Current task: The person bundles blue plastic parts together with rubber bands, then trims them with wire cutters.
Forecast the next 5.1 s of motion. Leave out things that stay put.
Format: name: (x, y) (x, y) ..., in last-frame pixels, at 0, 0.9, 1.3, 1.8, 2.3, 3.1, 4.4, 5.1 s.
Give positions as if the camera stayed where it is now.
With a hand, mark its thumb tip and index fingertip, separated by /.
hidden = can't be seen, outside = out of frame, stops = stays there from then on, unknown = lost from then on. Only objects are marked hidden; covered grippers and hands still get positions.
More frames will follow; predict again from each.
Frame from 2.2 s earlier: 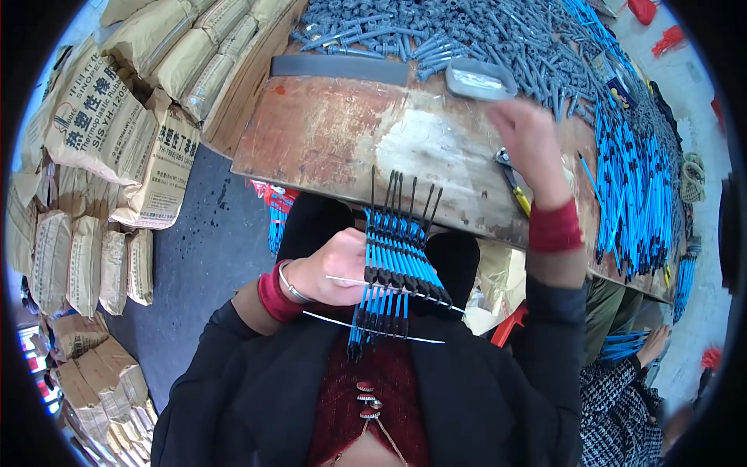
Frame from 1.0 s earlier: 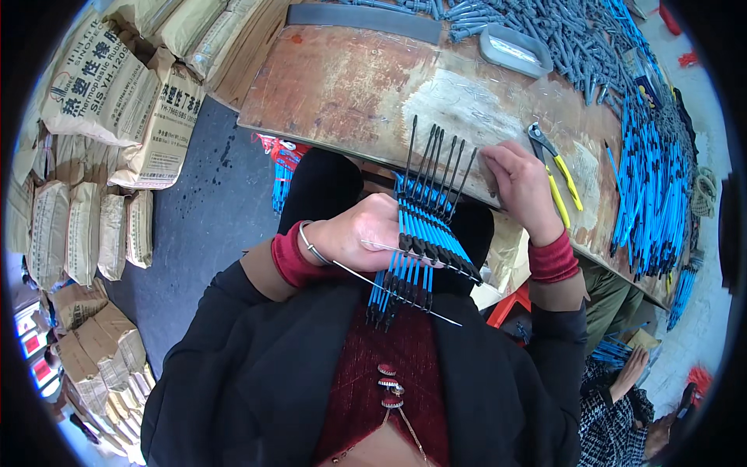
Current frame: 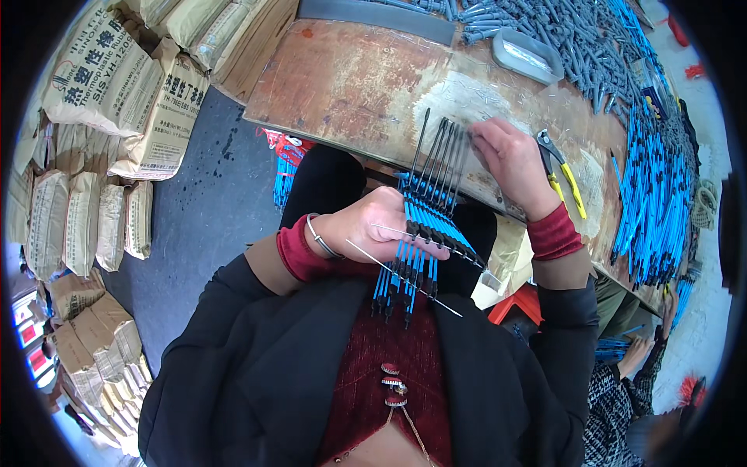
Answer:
bundle of blue and black plastic ribs: (427, 226) (427, 221) (426, 217) (422, 211) (424, 209) (421, 203) (432, 281) (416, 244)
left hand: (422, 260)/(440, 257) (420, 250)/(443, 248) (422, 247)/(444, 244) (420, 247)/(440, 242) (423, 246)/(442, 239) (419, 240)/(439, 233) (431, 304)/(444, 311) (428, 259)/(438, 252)
right hand: (481, 141)/(474, 127) (486, 140)/(467, 133) (486, 134)/(463, 128) (486, 134)/(466, 131) (487, 133)/(467, 129) (485, 128)/(466, 123) (445, 246)/(428, 238) (426, 252)/(418, 238)

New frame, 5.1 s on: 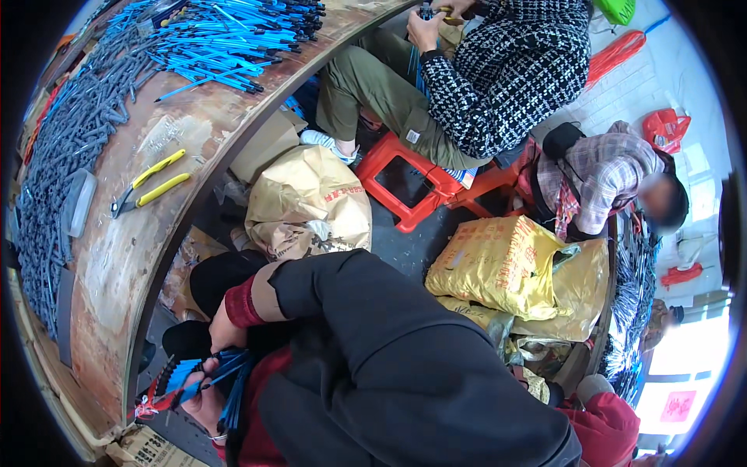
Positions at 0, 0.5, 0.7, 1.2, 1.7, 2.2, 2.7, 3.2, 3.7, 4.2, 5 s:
bundle of blue and black plastic ribs: (208, 374) (188, 405) (188, 401) (190, 413) (178, 394) (161, 368) (179, 394) (185, 404) (176, 398) (180, 406) (180, 407)
gray slotted plastic hub: hidden hidden hidden hidden hidden hidden (102, 395) (92, 380) (112, 399) (136, 419) (143, 414)
left hand: (205, 381)/(197, 372) (189, 392)/(183, 382) (204, 400)/(192, 391) (168, 409)/(155, 396) (131, 427)/(116, 408) (57, 294)/(50, 278) (104, 404)/(88, 385) (99, 387)/(88, 381) (91, 358)/(82, 343) (135, 426)/(120, 406) (145, 425)/(130, 404)
right hand: (236, 346)/(223, 352) (182, 411)/(170, 382) (175, 410)/(169, 379) (181, 412)/(175, 397) (171, 399)/(165, 384) (158, 376)/(154, 364) (177, 404)/(172, 391) (183, 414)/(175, 396) (176, 409)/(169, 391) (178, 415)/(170, 398) (176, 416)/(169, 399)

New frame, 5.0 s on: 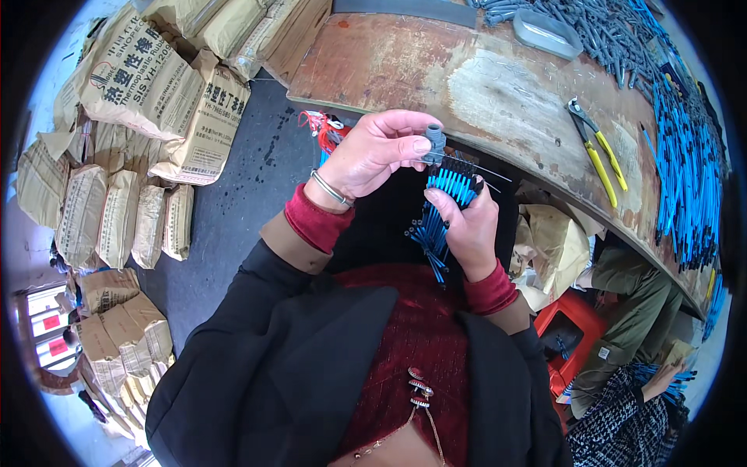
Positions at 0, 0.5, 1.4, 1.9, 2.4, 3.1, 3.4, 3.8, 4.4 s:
bundle of blue and black plastic ribs: (445, 198) (446, 196) (440, 200) (437, 199) (440, 198) (432, 190) (429, 189) (432, 194) (426, 203)
gray slotted plastic hub: (433, 145) (436, 144) (431, 151) (430, 154) (428, 153) (419, 147) (414, 140) (419, 144) (415, 160)
left hand: (416, 144)/(435, 122) (431, 180)/(437, 119) (417, 173)/(435, 131) (416, 172)/(436, 133) (424, 176)/(428, 138) (417, 172)/(415, 137) (420, 162)/(411, 131) (415, 164)/(410, 132) (409, 180)/(418, 145)
right hand: (430, 192)/(446, 180) (429, 189)/(450, 175) (420, 197)/(454, 184) (422, 197)/(451, 179) (434, 188)/(453, 179) (426, 179)/(442, 158) (426, 174)/(438, 161) (430, 173)/(439, 163) (424, 183)/(430, 164)

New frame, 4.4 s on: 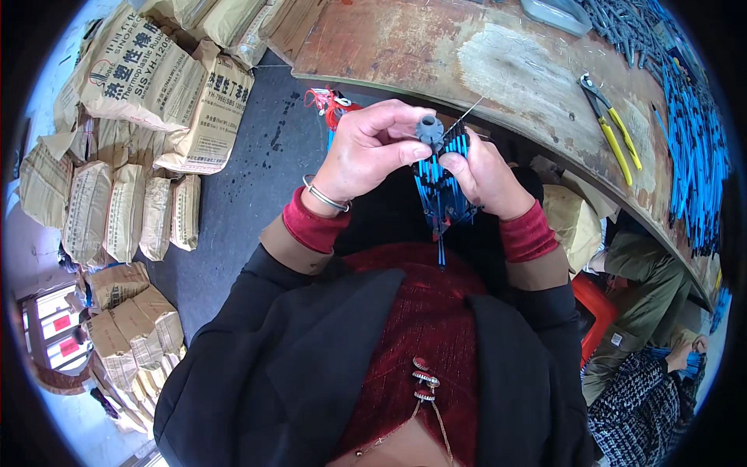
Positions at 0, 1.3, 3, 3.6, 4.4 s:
bundle of blue and black plastic ribs: (441, 177) (449, 190) (419, 162) (421, 171) (422, 196)
gray slotted plastic hub: (430, 131) (448, 143) (406, 106) (403, 113) (401, 137)
left hand: (424, 152)/(433, 115) (437, 159)/(457, 125) (416, 135)/(419, 115) (416, 126)/(423, 108) (425, 161)/(427, 133)
right hand: (439, 156)/(444, 138) (456, 160)/(431, 162) (421, 146)/(435, 150) (420, 149)/(430, 153) (431, 181)/(435, 173)

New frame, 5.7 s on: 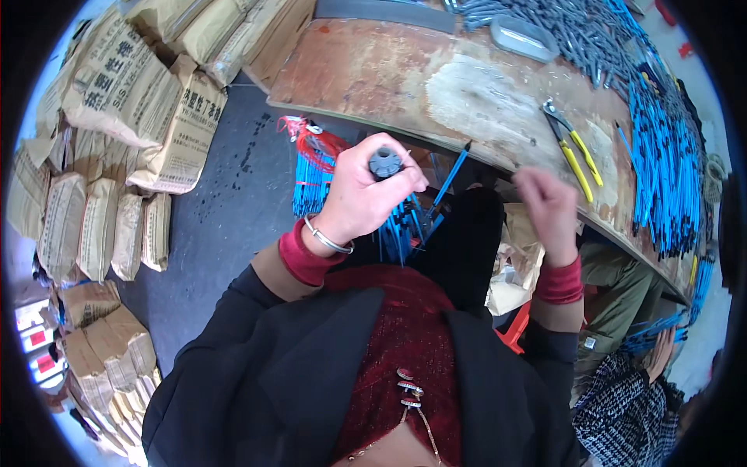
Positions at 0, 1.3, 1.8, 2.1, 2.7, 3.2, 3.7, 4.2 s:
bundle of blue and black plastic ribs: (400, 222) (398, 245) (396, 244) (397, 258) (402, 271) (403, 255) (402, 257) (403, 247)
gray slotted plastic hub: (385, 163) (408, 185) (408, 182) (416, 197) (430, 231) (435, 214) (427, 213) (437, 203)
yellow-handled wire cutters: (568, 142) (571, 136) (489, 217) (480, 217) (473, 279) (483, 267) (479, 268) (491, 256)
left hand: (415, 172)/(412, 169) (433, 208)/(444, 185) (443, 234)/(439, 187) (449, 248)/(441, 202) (442, 280)/(458, 234) (447, 258)/(464, 219) (440, 261)/(456, 224) (452, 242)/(463, 208)
right hand: (509, 187)/(510, 179) (573, 148)/(589, 129) (495, 221)/(512, 175) (507, 211)/(486, 197) (506, 304)/(487, 266) (507, 315)/(484, 285) (508, 324)/(478, 298) (511, 311)/(487, 267)

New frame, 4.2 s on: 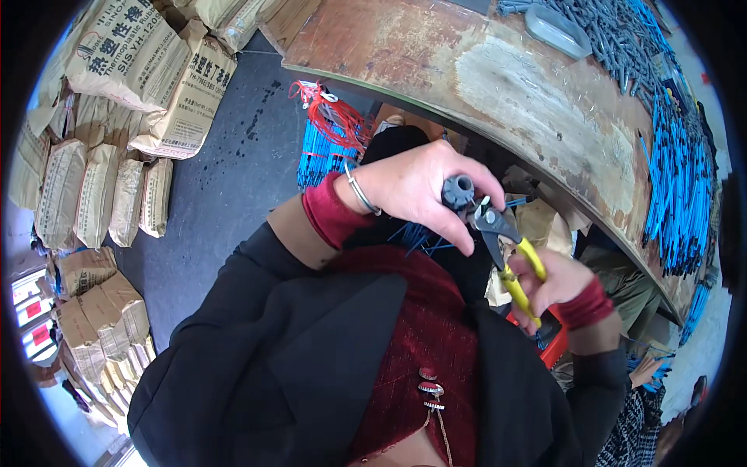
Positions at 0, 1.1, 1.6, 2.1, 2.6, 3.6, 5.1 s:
bundle of blue and black plastic ribs: (418, 236) (412, 237) (419, 236) (427, 212) (421, 225) (426, 232) (425, 240)
gray slotted plastic hub: (459, 191) (455, 178) (454, 172) (445, 145) (446, 156) (456, 174) (454, 187)
yellow-handled wire cutters: (510, 253) (513, 228) (511, 222) (562, 229) (511, 197) (508, 231) (502, 246)
left hand: (471, 235)/(486, 199) (479, 226)/(476, 196) (482, 218)/(476, 189) (467, 187)/(468, 140) (470, 208)/(468, 165) (472, 230)/(478, 192) (468, 235)/(472, 206)
right hand: (521, 311)/(499, 263) (533, 259)/(526, 230) (522, 262)/(517, 252) (530, 249)/(529, 207) (531, 205)/(519, 184) (521, 280)/(519, 215) (513, 275)/(504, 238)

